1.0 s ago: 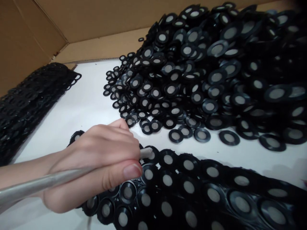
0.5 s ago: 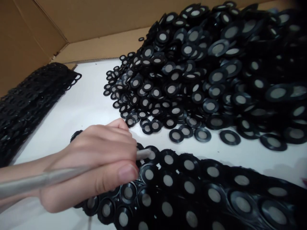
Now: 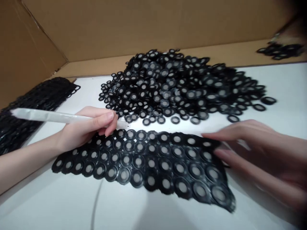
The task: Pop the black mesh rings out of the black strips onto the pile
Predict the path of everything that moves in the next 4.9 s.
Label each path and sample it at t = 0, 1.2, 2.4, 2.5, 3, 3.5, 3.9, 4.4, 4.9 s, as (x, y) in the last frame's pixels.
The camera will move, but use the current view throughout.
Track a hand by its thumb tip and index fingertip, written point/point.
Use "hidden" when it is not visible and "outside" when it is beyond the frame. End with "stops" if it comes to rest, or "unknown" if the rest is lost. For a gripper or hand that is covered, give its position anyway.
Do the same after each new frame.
white pen-like tool: (70, 118) (154, 136) (149, 143) (150, 142) (146, 144) (149, 143) (153, 126) (152, 157) (151, 168)
black strip of mesh rings: (139, 161) (160, 169) (156, 168) (156, 168) (156, 169) (155, 169) (158, 167) (165, 171) (163, 168)
left hand: (116, 115)/(104, 137) (230, 140)/(184, 157) (224, 145)/(176, 151) (220, 144)/(178, 153) (219, 147)/(176, 158) (218, 149)/(177, 155) (218, 139)/(177, 153) (233, 167)/(185, 177) (234, 170)/(186, 180)
right hand: (214, 151)/(205, 139) (211, 144)/(220, 149) (216, 142)/(227, 151) (216, 142)/(227, 151) (217, 142)/(227, 151) (217, 143)/(227, 152) (214, 143)/(219, 148) (214, 148)/(232, 159) (224, 154)/(234, 163)

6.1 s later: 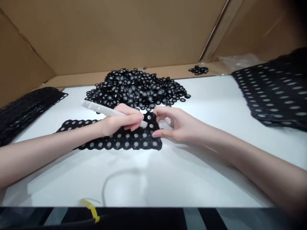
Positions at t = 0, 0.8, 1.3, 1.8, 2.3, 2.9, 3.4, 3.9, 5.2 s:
white pen-like tool: (114, 114) (113, 139) (114, 145) (115, 142) (110, 139) (110, 143) (110, 143) (114, 143) (113, 118)
black strip of mesh rings: (113, 135) (108, 139) (110, 139) (107, 138) (106, 139) (105, 139) (104, 139) (100, 137) (106, 135)
left hand: (144, 116)/(130, 131) (148, 133)/(136, 150) (150, 137)/(134, 153) (151, 139)/(132, 154) (145, 134)/(134, 152) (145, 139)/(140, 155) (149, 142)/(138, 159) (149, 143)/(138, 159) (135, 112)/(137, 125)
right hand: (152, 133)/(156, 124) (157, 140)/(159, 128) (157, 142)/(157, 128) (156, 141)/(158, 127) (158, 156)/(156, 130) (157, 151)/(157, 125) (158, 154)/(156, 128) (158, 153)/(155, 126) (145, 122)/(151, 120)

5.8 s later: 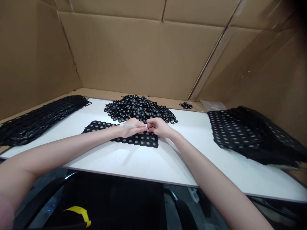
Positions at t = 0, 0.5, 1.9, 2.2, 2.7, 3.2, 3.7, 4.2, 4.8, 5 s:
left hand: (147, 128)/(138, 134) (146, 126)/(138, 134) (148, 131)/(137, 139) (147, 129)/(139, 138) (147, 130)/(140, 140) (148, 132)/(138, 140) (147, 135)/(136, 142) (146, 132)/(138, 141) (147, 133)/(138, 143) (148, 135)/(138, 143)
right hand: (148, 131)/(151, 130) (147, 130)/(151, 130) (148, 135)/(150, 131) (148, 137)/(147, 129) (148, 139)/(150, 130) (148, 139)/(148, 130) (148, 140)/(145, 127) unknown

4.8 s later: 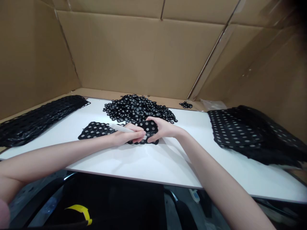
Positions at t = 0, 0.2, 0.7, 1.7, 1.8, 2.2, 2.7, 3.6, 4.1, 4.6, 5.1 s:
white pen-like tool: (128, 130) (128, 131) (128, 131) (129, 122) (129, 122) (129, 122) (130, 124) (129, 123) (128, 125) (129, 125) (129, 128)
black strip of mesh rings: (120, 133) (120, 133) (120, 133) (126, 136) stops
left hand: (146, 133)/(137, 143) (146, 135)/(136, 143) (147, 138)/(134, 145) (144, 121)/(139, 130) (144, 122)/(139, 130) (144, 122)/(138, 130) (144, 124)/(136, 132) (144, 124)/(137, 132) (145, 127)/(138, 136) (146, 128)/(136, 136) (145, 129)/(137, 138)
right hand: (148, 141)/(144, 122) (148, 142)/(144, 124) (148, 143)/(145, 128) (146, 128)/(147, 127) (146, 128)/(147, 127) (146, 129)/(149, 127) (147, 129)/(149, 127) (146, 133)/(146, 127) (147, 133)/(146, 129) (147, 133)/(145, 129) (146, 137)/(145, 128)

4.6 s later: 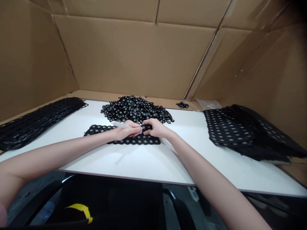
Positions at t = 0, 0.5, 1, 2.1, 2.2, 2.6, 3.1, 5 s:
left hand: (143, 128)/(133, 136) (142, 130)/(134, 138) (142, 132)/(134, 142) (143, 135)/(132, 142) (143, 135)/(132, 143) (143, 136)/(134, 144) (141, 132)/(132, 142) (146, 135)/(136, 145)
right hand: (144, 133)/(142, 129) (144, 137)/(142, 128) (145, 139)/(145, 129) (144, 139)/(144, 129) (144, 139)/(144, 130) (145, 142)/(141, 128) (145, 143)/(139, 124) (146, 143)/(139, 124)

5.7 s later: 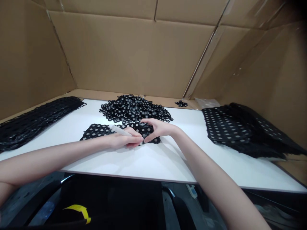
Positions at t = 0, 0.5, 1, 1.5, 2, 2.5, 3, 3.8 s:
white pen-like tool: (126, 134) (121, 119) (125, 121) (125, 122) (126, 125) (126, 124) stops
black strip of mesh rings: (122, 134) (129, 135) stops
left hand: (144, 140)/(131, 148) (133, 113)/(139, 124) (140, 121)/(138, 129) (140, 121)/(137, 130) (141, 123)/(134, 132) stops
right hand: (145, 142)/(138, 123) (146, 134)/(144, 127) (143, 128)/(143, 126) (143, 129)/(145, 127) stops

